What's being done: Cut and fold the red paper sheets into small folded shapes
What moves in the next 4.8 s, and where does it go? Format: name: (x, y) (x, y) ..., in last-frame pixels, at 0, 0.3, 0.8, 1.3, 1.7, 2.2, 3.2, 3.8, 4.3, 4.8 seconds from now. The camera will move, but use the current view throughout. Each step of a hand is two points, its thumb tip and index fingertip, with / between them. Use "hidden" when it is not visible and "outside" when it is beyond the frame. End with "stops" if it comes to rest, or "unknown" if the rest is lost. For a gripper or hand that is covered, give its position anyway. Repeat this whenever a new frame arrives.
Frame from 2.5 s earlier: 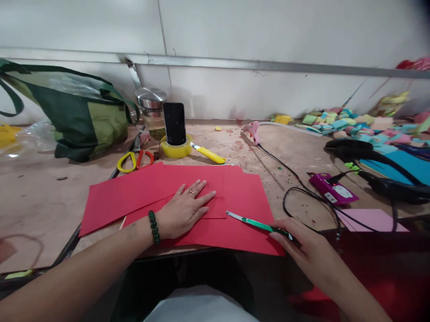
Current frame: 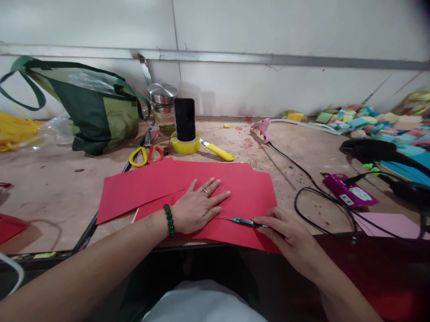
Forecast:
green craft knife: (255, 224) (251, 225) (249, 222) (240, 223) (234, 224) (227, 225) (207, 225) (201, 229) (192, 228) (190, 230)
right hand: (264, 226)/(253, 224) (262, 227)/(252, 224) (259, 225)/(248, 219) (257, 226)/(247, 223) (252, 226)/(242, 222) (247, 227)/(236, 224) (227, 227)/(218, 224) (225, 230)/(217, 227) (218, 229)/(211, 226) (216, 230)/(209, 228)

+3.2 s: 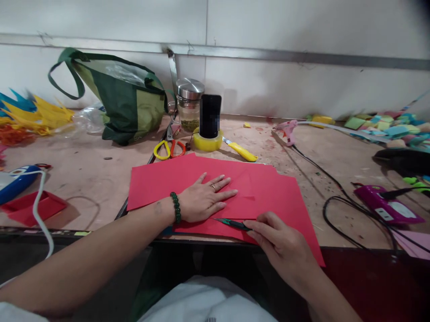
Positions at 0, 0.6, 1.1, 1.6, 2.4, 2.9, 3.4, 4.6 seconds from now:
green craft knife: (241, 225) (234, 228) (226, 226) (225, 228) (303, 198) (300, 182) (324, 190) (324, 190)
red paper sheet: (228, 197) (228, 197) (228, 197) (228, 197) (228, 197) (228, 197) (228, 197) (192, 170)
red paper strip: hidden hidden hidden hidden hidden (181, 152) (105, 176) (105, 176)
right hand: (255, 229)/(243, 224) (253, 231)/(242, 228) (246, 230)/(236, 226) (244, 231)/(234, 227) (314, 212)/(306, 200) (309, 193)/(304, 191) (264, 217)/(247, 199) (214, 183)/(208, 169)

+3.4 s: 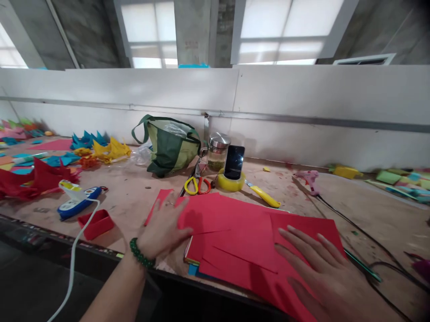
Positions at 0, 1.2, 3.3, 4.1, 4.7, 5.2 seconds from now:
red paper sheet: (242, 240) (220, 208) (266, 260) (259, 255) (258, 246) (259, 267)
left hand: (185, 225)/(187, 198) (191, 217)/(198, 195) unknown
right hand: (295, 275)/(274, 249) (240, 226)/(234, 210) (272, 225)/(262, 237) (280, 241)/(259, 229) (282, 244)/(292, 245) (287, 254)/(287, 257)

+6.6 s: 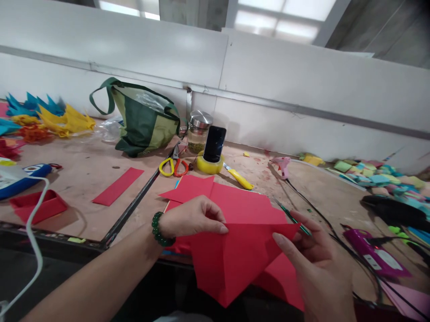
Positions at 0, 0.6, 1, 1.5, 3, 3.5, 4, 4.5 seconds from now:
red paper sheet: (232, 255) (231, 252) (232, 252) (228, 262) (233, 226) (235, 227) (224, 231) (218, 238)
left hand: (230, 232)/(224, 233) (225, 230)/(220, 232) (224, 230)/(219, 231) (224, 234)/(221, 234) (232, 214)/(232, 216) (242, 277)/(231, 244) (233, 298)/(228, 240) (206, 282)/(207, 243)
right hand: (277, 229)/(288, 210) (287, 230)/(298, 213) (300, 231)/(306, 215) (299, 229)/(310, 213) (228, 208)/(231, 206) (229, 211)/(229, 206) (237, 255)/(227, 244) (284, 261)/(259, 243)

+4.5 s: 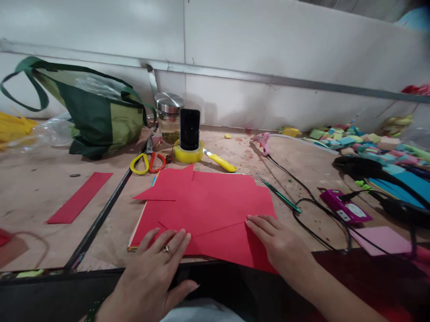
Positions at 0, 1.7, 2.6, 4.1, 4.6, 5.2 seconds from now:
red paper sheet: (205, 228) (194, 241) (206, 225) (200, 222) stops
left hand: (196, 276)/(194, 237) (168, 253)/(182, 236) (182, 221)/(168, 235) (179, 227)/(163, 238) stops
right hand: (271, 235)/(247, 223) (234, 244)/(225, 234) (225, 223)/(232, 223) (221, 221)/(228, 206) (224, 223)/(229, 208) (225, 226)/(229, 211)

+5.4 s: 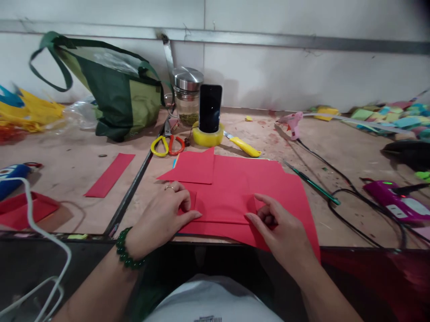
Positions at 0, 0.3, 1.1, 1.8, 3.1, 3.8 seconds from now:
green craft knife: (314, 185) (314, 185) (314, 185) (314, 185) (303, 193) (314, 172)
red paper sheet: (222, 207) (219, 212) (224, 210) (226, 211) (234, 219) (261, 218)
left hand: (199, 211)/(186, 212) (194, 212)/(205, 205) (208, 253)/(223, 224) (192, 241)/(203, 226) (238, 193)/(233, 188) (246, 214)/(243, 215)
right hand: (250, 212)/(253, 198) (249, 212)/(253, 197) (234, 235)/(225, 226) (290, 222)/(268, 221) (279, 211)/(278, 179) (293, 192)/(279, 176)

